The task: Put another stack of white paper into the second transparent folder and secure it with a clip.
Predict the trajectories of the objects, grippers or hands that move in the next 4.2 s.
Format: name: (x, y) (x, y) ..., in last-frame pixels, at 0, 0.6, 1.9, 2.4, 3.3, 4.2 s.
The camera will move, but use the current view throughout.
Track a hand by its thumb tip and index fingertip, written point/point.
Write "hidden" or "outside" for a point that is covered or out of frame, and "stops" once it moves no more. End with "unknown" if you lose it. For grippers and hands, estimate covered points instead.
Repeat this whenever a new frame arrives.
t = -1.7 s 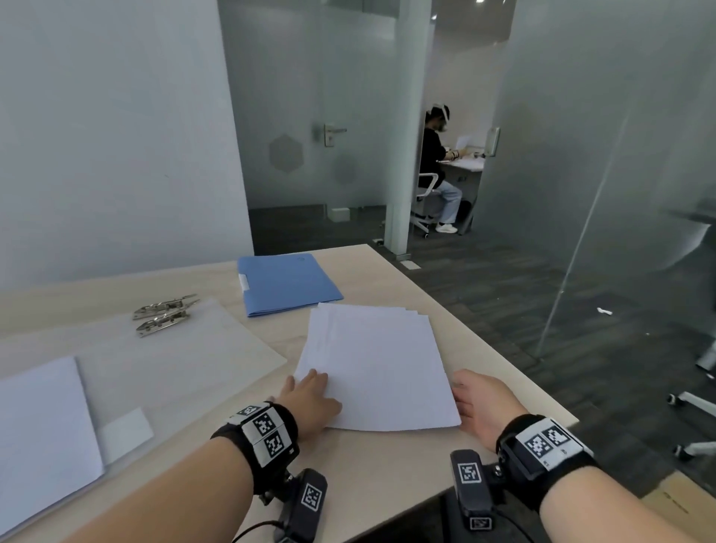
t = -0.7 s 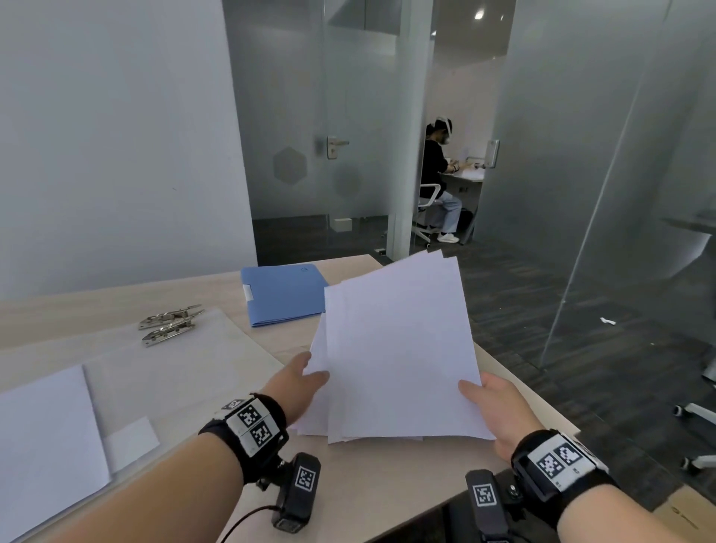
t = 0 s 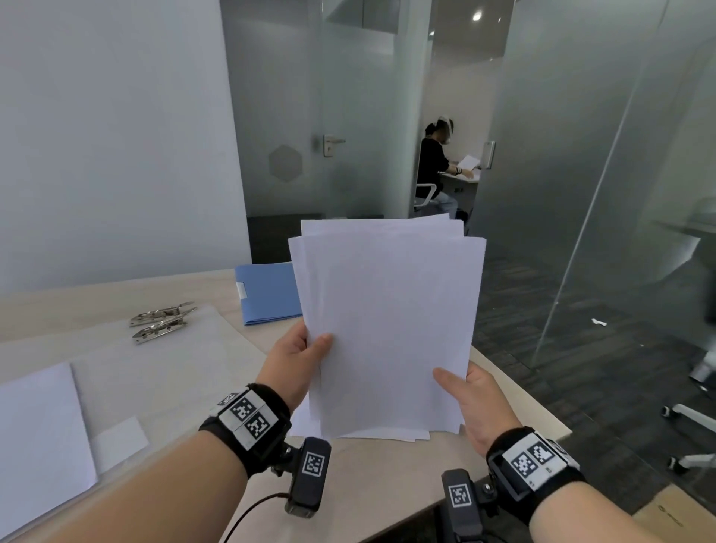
stack of white paper: (388, 330) (396, 329) (373, 336) (264, 350) (159, 475) (157, 469)
left hand: (327, 334)/(333, 326) (339, 330)/(340, 311) (281, 333)/(305, 347) (147, 443)/(169, 425) (61, 480)/(69, 474) (81, 456)/(77, 422)
right hand: (436, 371)/(427, 359) (431, 360)/(427, 347) (404, 354)/(396, 354) (296, 360)/(287, 361) (237, 405)/(235, 411) (237, 384)/(238, 369)

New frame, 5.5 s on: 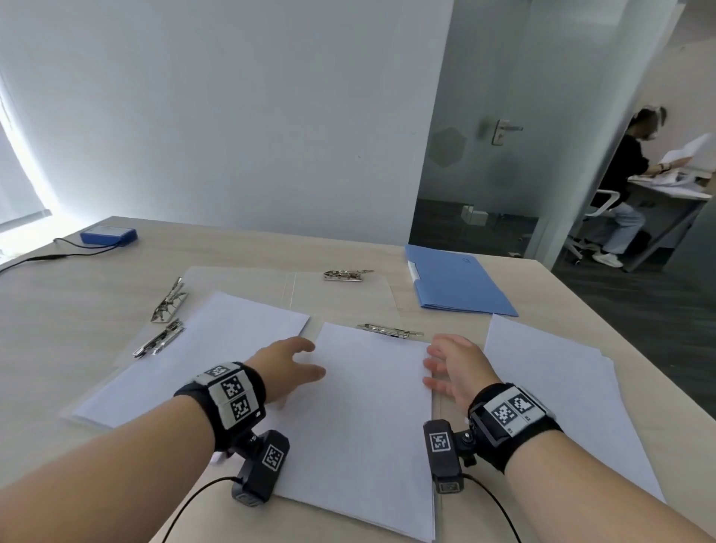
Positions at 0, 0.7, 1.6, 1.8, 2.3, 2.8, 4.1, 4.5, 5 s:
stack of white paper: (364, 416) (352, 407) (353, 407) (355, 408) (365, 416) (365, 405) (491, 344) (481, 337) hidden
transparent folder with metal clips: (280, 381) (280, 381) (280, 381) (280, 381) (280, 381) (274, 381) (451, 316) (482, 331) (485, 287)
left hand: (324, 371)/(314, 347) (315, 366)/(311, 350) (317, 366)/(314, 350) (315, 366)/(312, 351) (314, 363)/(312, 352) (309, 357)/(311, 354) (405, 379)/(405, 309) (398, 347)/(405, 354) (434, 302)/(441, 301)
right hand: (435, 345)/(429, 340) (404, 318)/(396, 318) (380, 343)/(356, 322) (383, 344)/(371, 327) (432, 350)/(430, 341) (425, 403)/(416, 415) (553, 370)/(538, 354) (551, 356)/(526, 346) (586, 371)/(567, 355)

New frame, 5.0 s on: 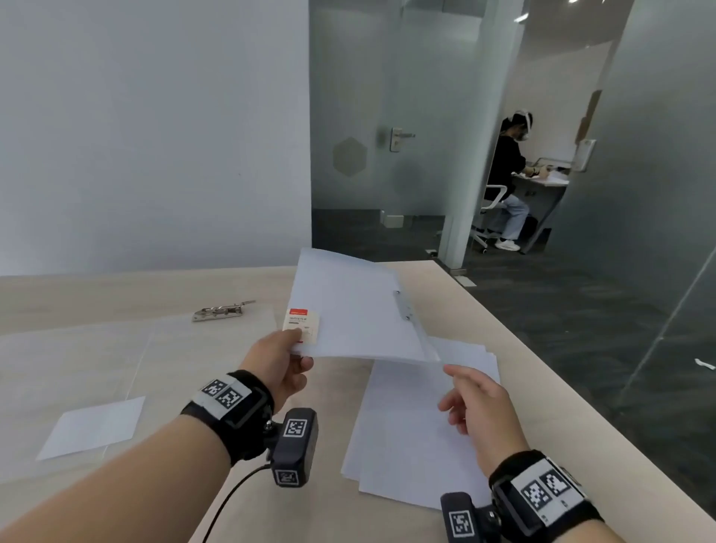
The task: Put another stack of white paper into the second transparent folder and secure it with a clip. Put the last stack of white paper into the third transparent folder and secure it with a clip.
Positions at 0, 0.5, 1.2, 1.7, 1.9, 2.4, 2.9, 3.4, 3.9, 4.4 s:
stack of white paper: (420, 423) (420, 423) (420, 423) (451, 417) (454, 417) (453, 417) (461, 418) (465, 418) (471, 409) (479, 393)
transparent folder with metal clips: (352, 310) (352, 295) (349, 304) stops
left hand: (301, 336)/(309, 333) (317, 303)/(315, 310) (406, 461)/(383, 439) (401, 465)/(374, 417) (401, 473)/(379, 417) (402, 472)/(375, 414) (402, 472)/(374, 415) (403, 472)/(371, 413) (401, 471)/(370, 410) (391, 423)/(370, 401)
right hand: (459, 383)/(441, 369) (450, 395)/(433, 390) (519, 417)/(513, 405) (537, 449)/(523, 456) (529, 449)/(521, 459) (524, 456)/(518, 460) (533, 454)/(522, 457) (537, 460)/(527, 458) (540, 459)/(529, 455) (552, 449)/(539, 440)

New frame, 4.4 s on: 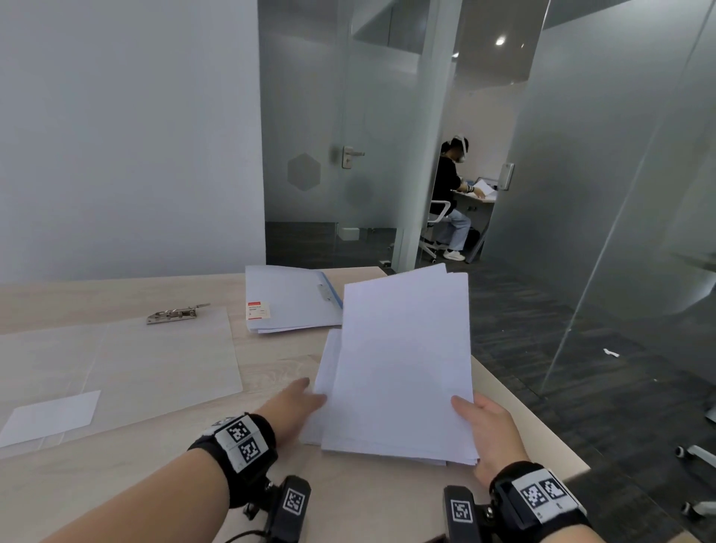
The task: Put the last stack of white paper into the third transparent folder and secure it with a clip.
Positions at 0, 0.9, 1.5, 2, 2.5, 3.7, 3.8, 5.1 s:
stack of white paper: (403, 367) (367, 359) (260, 362) (203, 365) (116, 389) outside outside outside
left hand: (327, 391)/(311, 379) (296, 346)/(308, 336) (156, 336)/(184, 351) (46, 491)/(61, 469) outside outside outside outside
right hand: (450, 400)/(443, 395) (397, 378)/(388, 367) (306, 383)/(294, 384) (241, 384)/(227, 380) (144, 410)/(132, 408) (64, 452)/(45, 461) (72, 454)/(51, 450) (71, 444)/(57, 444)

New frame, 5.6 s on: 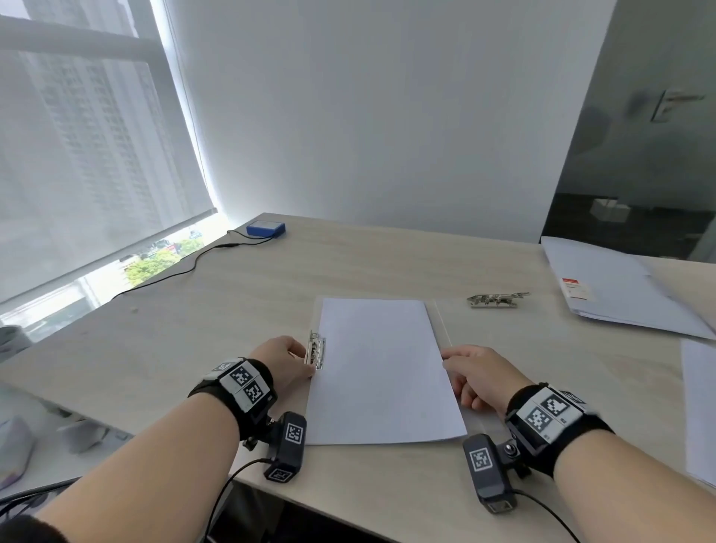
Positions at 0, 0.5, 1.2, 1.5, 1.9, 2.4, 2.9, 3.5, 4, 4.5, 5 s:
stack of white paper: (380, 367) (344, 348) stops
stack of white paper: (700, 409) (700, 409) (700, 409) outside outside outside outside outside (550, 401) (499, 423) (492, 418)
left hand: (312, 366)/(304, 355) (291, 347)/(292, 341) (699, 424)/(708, 424) outside/(709, 410) outside outside outside (632, 385)/(616, 380) (522, 362)/(540, 392) (473, 374)/(471, 384) (463, 363)/(463, 370)
right hand: (447, 362)/(435, 356) (468, 362)/(456, 357) outside outside outside outside outside outside (683, 424)/(663, 419) (624, 425)/(627, 429) (617, 416)/(606, 409)

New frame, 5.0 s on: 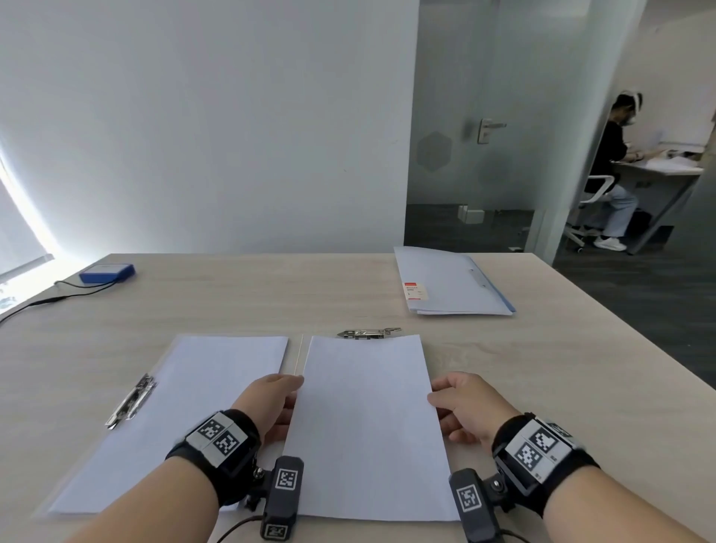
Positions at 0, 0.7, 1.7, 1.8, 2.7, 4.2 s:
stack of white paper: (367, 423) (367, 420) (363, 412) (362, 411) (351, 407) (355, 412)
left hand: (301, 383)/(305, 390) (317, 384)/(309, 402) (318, 378)/(312, 375) (316, 370)/(311, 362) (307, 375)/(294, 354) (306, 376)/(295, 365)
right hand: (430, 398)/(424, 394) (428, 394)/(419, 385) (425, 384)/(417, 372) (424, 383)/(417, 370) (392, 308)/(389, 309) (412, 378)/(403, 370)

